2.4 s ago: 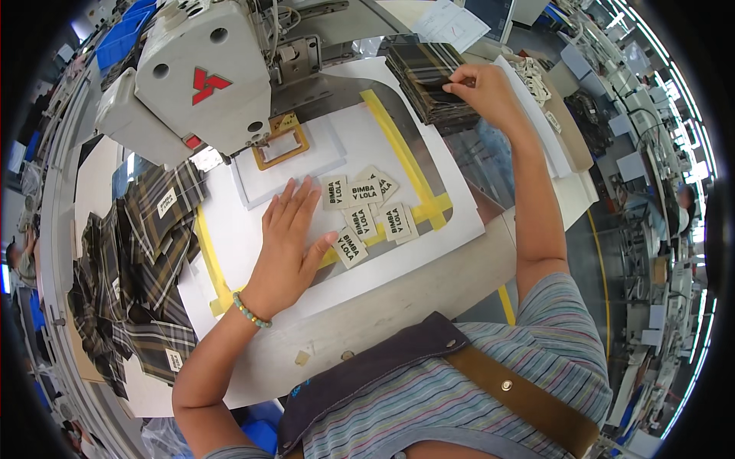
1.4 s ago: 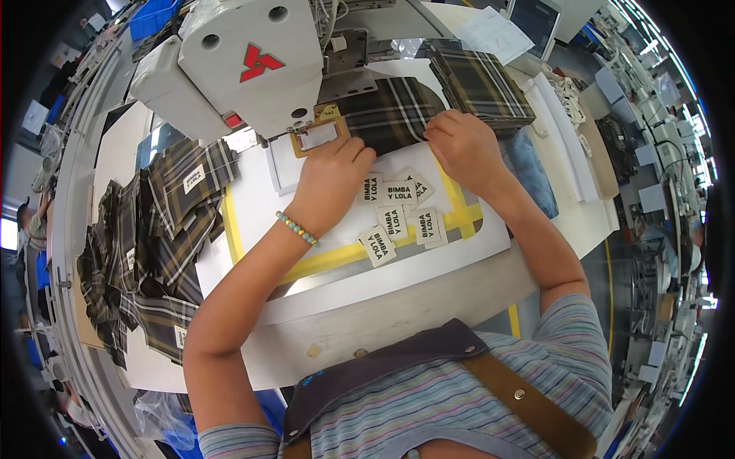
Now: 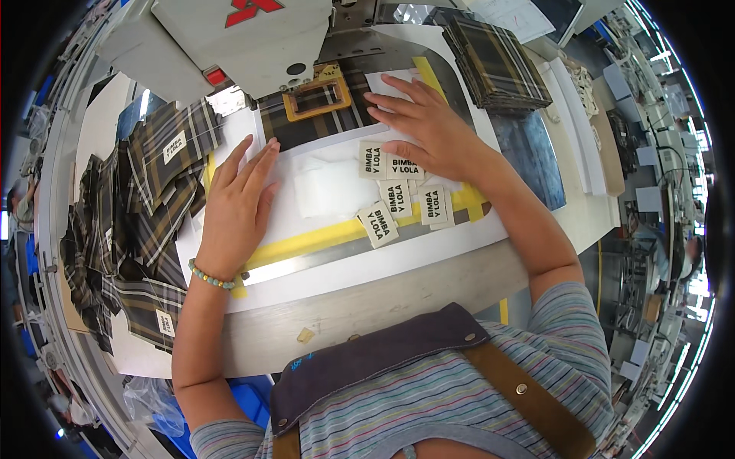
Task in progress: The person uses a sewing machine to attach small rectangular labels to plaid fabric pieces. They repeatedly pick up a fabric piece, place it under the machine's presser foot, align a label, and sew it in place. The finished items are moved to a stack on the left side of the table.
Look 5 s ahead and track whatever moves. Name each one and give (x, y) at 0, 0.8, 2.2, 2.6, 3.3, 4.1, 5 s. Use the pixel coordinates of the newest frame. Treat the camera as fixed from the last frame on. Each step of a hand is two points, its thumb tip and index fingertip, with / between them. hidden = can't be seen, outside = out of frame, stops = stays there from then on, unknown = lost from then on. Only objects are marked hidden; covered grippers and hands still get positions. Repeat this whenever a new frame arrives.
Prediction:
BIMBA Y LOLA label: (405, 166) (405, 166) (320, 102) (319, 102) (305, 104) stops
left hand: (267, 186)/(278, 143) (274, 193)/(280, 153) (292, 151)/(297, 133) (301, 156)/(306, 119) (302, 154)/(308, 121) (281, 142)/(278, 113) (275, 147)/(278, 114)
right hand: (380, 153)/(374, 111) (393, 151)/(379, 122) (322, 95)/(321, 88) (318, 99)/(317, 92) (335, 116)/(310, 110) stops

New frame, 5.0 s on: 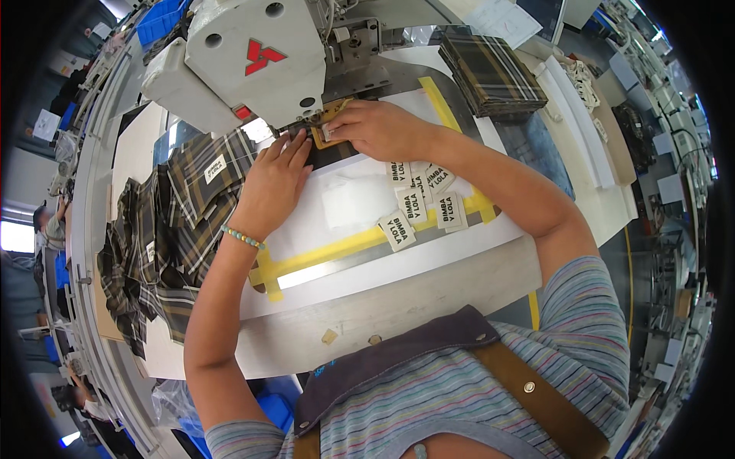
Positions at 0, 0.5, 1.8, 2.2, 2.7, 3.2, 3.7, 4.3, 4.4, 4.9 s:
plaid fabric piece: (331, 147) (331, 147) (334, 133) (334, 132) (328, 131) (317, 129) (317, 132) (300, 156) (256, 158) (236, 167)
BIMBA Y LOLA label: (328, 131) (325, 124) (326, 130) (327, 129) (322, 127) (314, 128) (314, 128) (300, 159) (260, 164) (243, 178)
left hand: (304, 169)/(304, 140) (299, 169)/(299, 139) (321, 168)/(326, 136) (318, 165)/(325, 137) (314, 159)/(322, 132) (280, 161)/(282, 138) (286, 157)/(278, 146) (263, 183)/(255, 178) (231, 198)/(223, 193) (256, 215)/(249, 183)
right hand: (351, 141)/(335, 139) (347, 131)/(331, 130) (396, 95)/(393, 90) (395, 95)/(392, 90) (391, 98)/(391, 94) (373, 128)/(361, 113) (372, 143)/(368, 127) (368, 163)/(366, 156) (364, 169)/(363, 159) (358, 190)/(366, 183)

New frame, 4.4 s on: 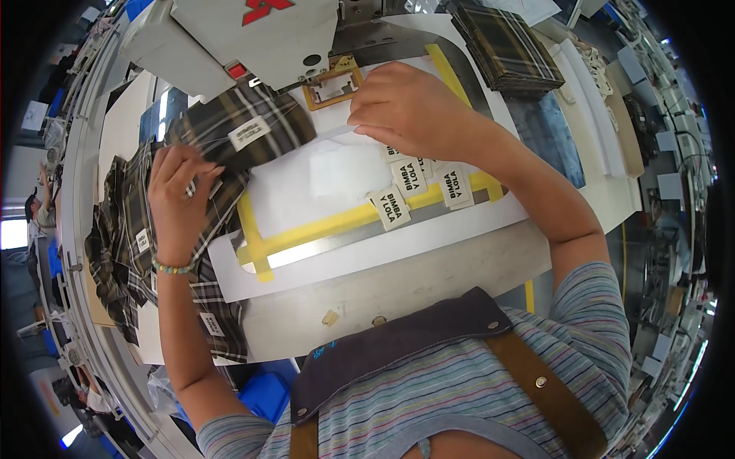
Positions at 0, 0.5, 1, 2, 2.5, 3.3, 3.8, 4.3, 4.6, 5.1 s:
plaid fabric piece: (243, 126) (220, 138) (211, 155) stops
plaid fabric piece: (508, 45) (508, 45) (508, 45) (508, 45) (508, 45) (508, 45) (508, 45) (498, 40) (497, 39) (445, 55)
BIMBA Y LOLA label: (248, 133) (229, 149) (212, 165) stops
thin white backing sheet: hidden (352, 154) (329, 141) (367, 79) (334, 89) stops
left hand: (216, 171)/(207, 166) (244, 189)/(236, 154) (334, 156)/(324, 148) (364, 179)/(370, 149) (355, 161)/(346, 122) (357, 155)/(340, 111) (358, 151)/(338, 106) (375, 181)/(378, 130) (377, 190)/(391, 141) (392, 128)/(410, 105)
right hand: (364, 137)/(362, 126) (356, 160)/(365, 153) (347, 147)/(344, 141) (377, 93)/(382, 88) (382, 121)/(374, 96) (362, 141)/(355, 103) (377, 123)/(371, 97) (518, 71)/(514, 61) (521, 64)/(524, 63) (433, 101)/(436, 103)

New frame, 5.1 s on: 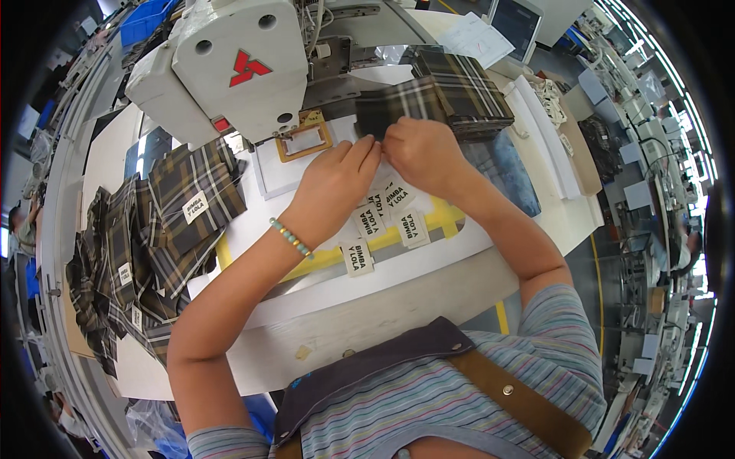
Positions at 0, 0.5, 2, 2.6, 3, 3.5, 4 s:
plaid fabric piece: (404, 107) (344, 131) (305, 150) stops
BIMBA Y LOLA label: (353, 190) (353, 190) (353, 190) (353, 190) (353, 190) (354, 170) (339, 181)
left hand: (356, 177)/(371, 156) (308, 188)/(316, 178) (258, 215)/(264, 191) (269, 222)/(275, 191) (265, 220)/(272, 193) (331, 192)/(339, 181) (331, 186)/(333, 175)
right hand: (393, 151)/(396, 152) (393, 164)/(386, 157) (368, 171)/(358, 153) (368, 180)/(361, 161) (374, 182)/(365, 162) (369, 176)/(358, 168) (362, 157)/(349, 131)

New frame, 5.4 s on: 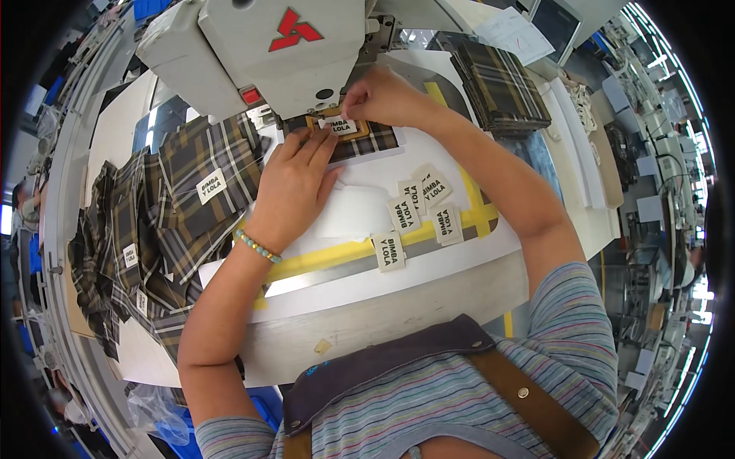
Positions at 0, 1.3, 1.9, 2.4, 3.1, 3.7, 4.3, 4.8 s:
BIMBA Y LOLA label: (339, 125) (336, 126) (324, 129) (326, 128) (326, 130) (324, 116) (338, 113) (331, 124)
left hand: (333, 169)/(334, 135) (328, 166)/(332, 136) (318, 159)/(313, 139) (309, 171)/(307, 140) (308, 171)/(305, 145) (295, 166)/(294, 138) (303, 173)/(320, 150) (313, 160)/(327, 131)
right hand: (345, 117)/(349, 115) (368, 123)/(354, 119) (351, 147)/(332, 138) (353, 144)/(334, 137) (351, 146)/(332, 136) (353, 131)/(334, 122) (414, 85)/(404, 75) (421, 92)/(410, 84)

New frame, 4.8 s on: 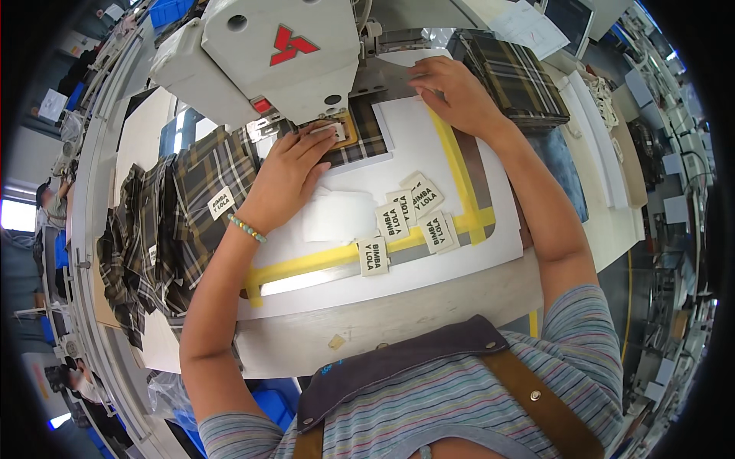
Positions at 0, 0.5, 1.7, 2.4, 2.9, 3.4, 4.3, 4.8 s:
plaid fabric piece: (338, 139) (335, 139) (317, 133) (339, 135) (327, 144) (308, 168) (217, 177) (216, 169)
BIMBA Y LOLA label: (334, 132) (333, 132) (317, 129) (339, 132) (333, 135) (311, 176) (193, 209) (222, 172)
thin white backing sheet: hidden hidden hidden hidden hidden hidden (358, 220) (370, 178)
left hand: (319, 166)/(331, 138) (320, 166)/(330, 139) (279, 166)/(277, 144) (310, 161)/(298, 154) (300, 172)/(287, 175) (275, 191)/(263, 190) (248, 185)/(243, 155) (354, 187)/(359, 165)
right hand: (425, 93)/(413, 86) (420, 93)/(413, 87) (376, 142)/(363, 128) (386, 133)/(380, 115) (376, 145)/(371, 128) (374, 188)/(373, 179) (380, 223)/(390, 225) (380, 184)/(384, 183)

